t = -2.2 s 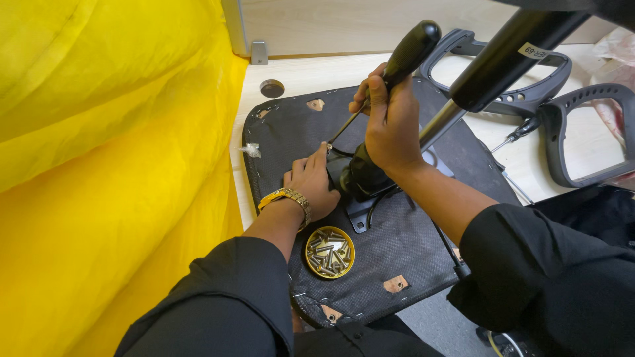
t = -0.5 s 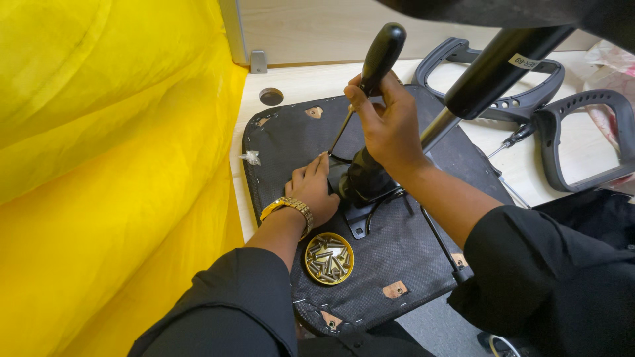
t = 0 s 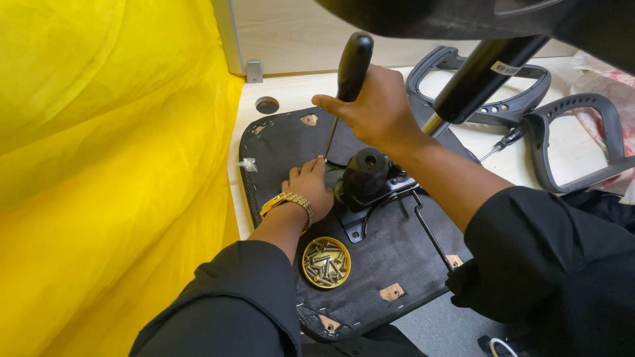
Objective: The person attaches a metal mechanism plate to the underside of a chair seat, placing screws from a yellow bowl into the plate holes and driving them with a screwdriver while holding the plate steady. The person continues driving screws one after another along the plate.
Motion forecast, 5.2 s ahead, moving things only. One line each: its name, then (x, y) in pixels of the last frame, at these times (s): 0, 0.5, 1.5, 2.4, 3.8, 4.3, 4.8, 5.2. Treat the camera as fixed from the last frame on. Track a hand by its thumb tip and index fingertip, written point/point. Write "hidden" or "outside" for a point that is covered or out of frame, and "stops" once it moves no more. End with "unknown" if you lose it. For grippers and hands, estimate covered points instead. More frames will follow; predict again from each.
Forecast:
black-handled screwdriver: (344, 97) (342, 105) (367, 105) (362, 75) (359, 99) stops
left hand: (327, 192)/(320, 157) (338, 148)/(324, 149) (339, 147)/(331, 149) (342, 177)/(322, 151) (338, 184)/(320, 148) stops
right hand: (314, 100)/(350, 99) (309, 112)/(349, 114) (367, 80)/(374, 85) (347, 73)/(356, 78) (367, 77)/(367, 82) (357, 72)/(357, 77) (355, 72)/(353, 76) (357, 72)/(355, 63)

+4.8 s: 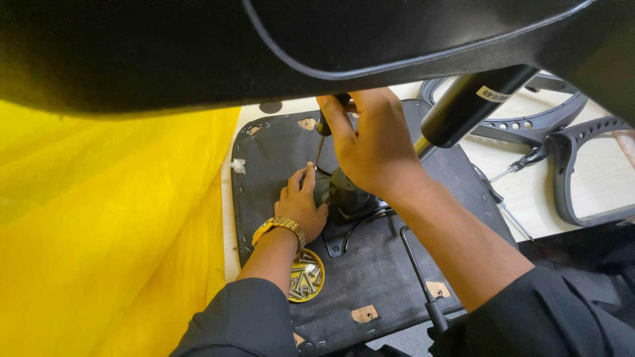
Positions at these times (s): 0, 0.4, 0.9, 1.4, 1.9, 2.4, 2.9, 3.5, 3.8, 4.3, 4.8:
black-handled screwdriver: (324, 125) (325, 126) (321, 125) (324, 122) (325, 122) (320, 125) (311, 129) (316, 123) (313, 125) (315, 125) (328, 123)
right hand: (325, 99)/(326, 101) (326, 99)/(328, 88) (316, 93)/(320, 84) (325, 91)/(330, 84) (325, 90)/(333, 82) (320, 98)/(322, 89) (302, 107)/(308, 99) (315, 98)/(317, 92) (311, 99)/(315, 94) (316, 95)/(319, 89) (338, 99)/(338, 98)

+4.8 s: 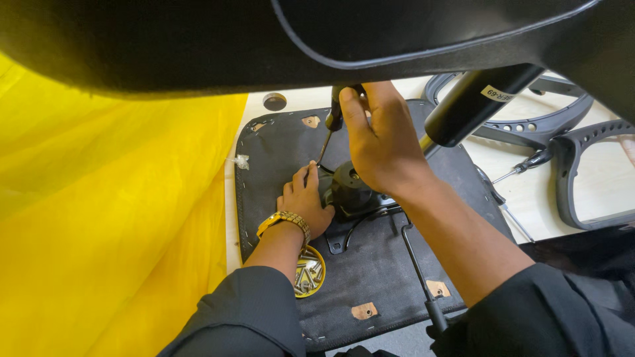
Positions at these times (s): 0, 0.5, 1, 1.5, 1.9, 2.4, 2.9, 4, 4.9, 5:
black-handled screwdriver: (334, 119) (337, 122) (337, 122) (329, 123) (328, 123) (323, 122) (319, 122) (332, 120) stops
right hand: (344, 95)/(345, 94) (345, 87)/(345, 82) (340, 91)/(343, 84) (326, 93)/(327, 87) (330, 100)/(332, 89) (318, 98)/(320, 100) (315, 96)/(320, 95) (333, 92)/(336, 81) (336, 92)/(334, 103) (333, 98)/(331, 103)

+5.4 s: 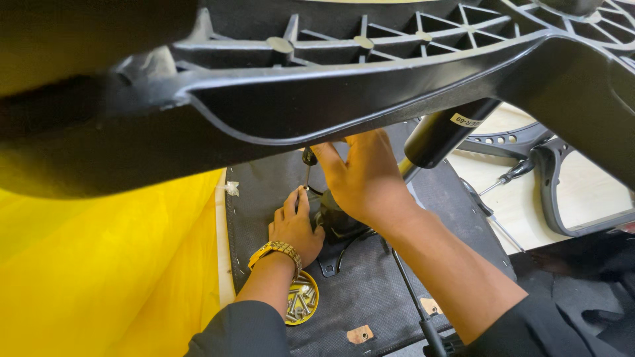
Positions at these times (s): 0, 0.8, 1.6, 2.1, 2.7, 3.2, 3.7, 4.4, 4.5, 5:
right hand: (314, 138)/(313, 136) (301, 135)/(300, 136) (316, 131)/(312, 132) (303, 136)/(304, 132) (322, 132)/(320, 134) (316, 136)/(314, 133) (312, 136)/(316, 137) (316, 124)/(317, 121) (310, 124)/(311, 116) (316, 122)/(318, 114)

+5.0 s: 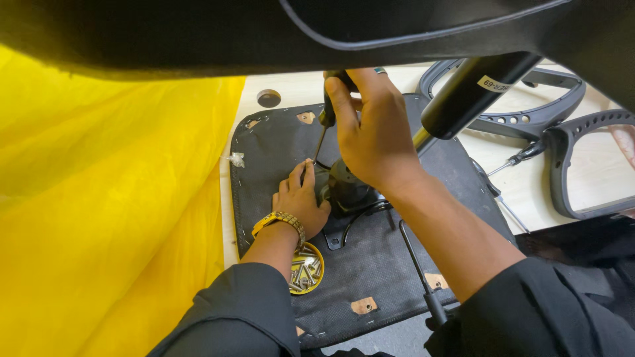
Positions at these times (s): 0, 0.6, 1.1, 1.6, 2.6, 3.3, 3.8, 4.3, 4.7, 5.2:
black-handled screwdriver: (328, 115) (337, 115) (333, 122) (328, 132) (327, 121) stops
left hand: (326, 206)/(306, 160) (326, 207)/(305, 159) (324, 211)/(305, 161) (327, 204)/(305, 162) (323, 206)/(307, 163) (329, 211)/(311, 171) (336, 249)/(318, 178) (331, 240)/(319, 177) stops
right hand: (332, 83)/(333, 76) (340, 84)/(342, 79) (329, 99)/(328, 64) (325, 109)/(316, 81) (333, 88)/(329, 67) (326, 88)/(332, 77) (322, 91)/(327, 76) (325, 89)/(329, 72) (328, 87)/(333, 68) (324, 93)/(324, 70)

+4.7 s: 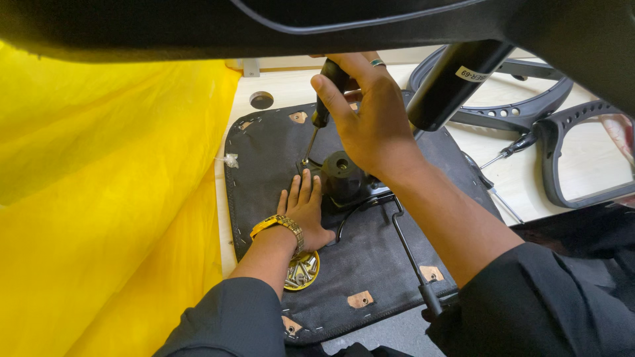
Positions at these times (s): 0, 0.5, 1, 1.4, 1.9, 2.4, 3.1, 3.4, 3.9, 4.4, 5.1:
black-handled screwdriver: (321, 114) (319, 114) (314, 117) (310, 117) (313, 115) (313, 116) (309, 117) (315, 112) (317, 116) (306, 117) (301, 111)
silver screw: (305, 162) (306, 160) (306, 160) (304, 158) (302, 159) (302, 159) (304, 158) (306, 157) (306, 157) (304, 155) (297, 151)
right hand: (320, 80)/(324, 62) (316, 87)/(315, 63) (311, 87)/(314, 64) (309, 90)/(312, 68) (309, 83)/(315, 68) (320, 97)/(316, 69) (305, 94)/(304, 71) (313, 82)/(313, 67) (317, 91)/(318, 65) (306, 103)/(301, 71) (302, 84)/(301, 73)

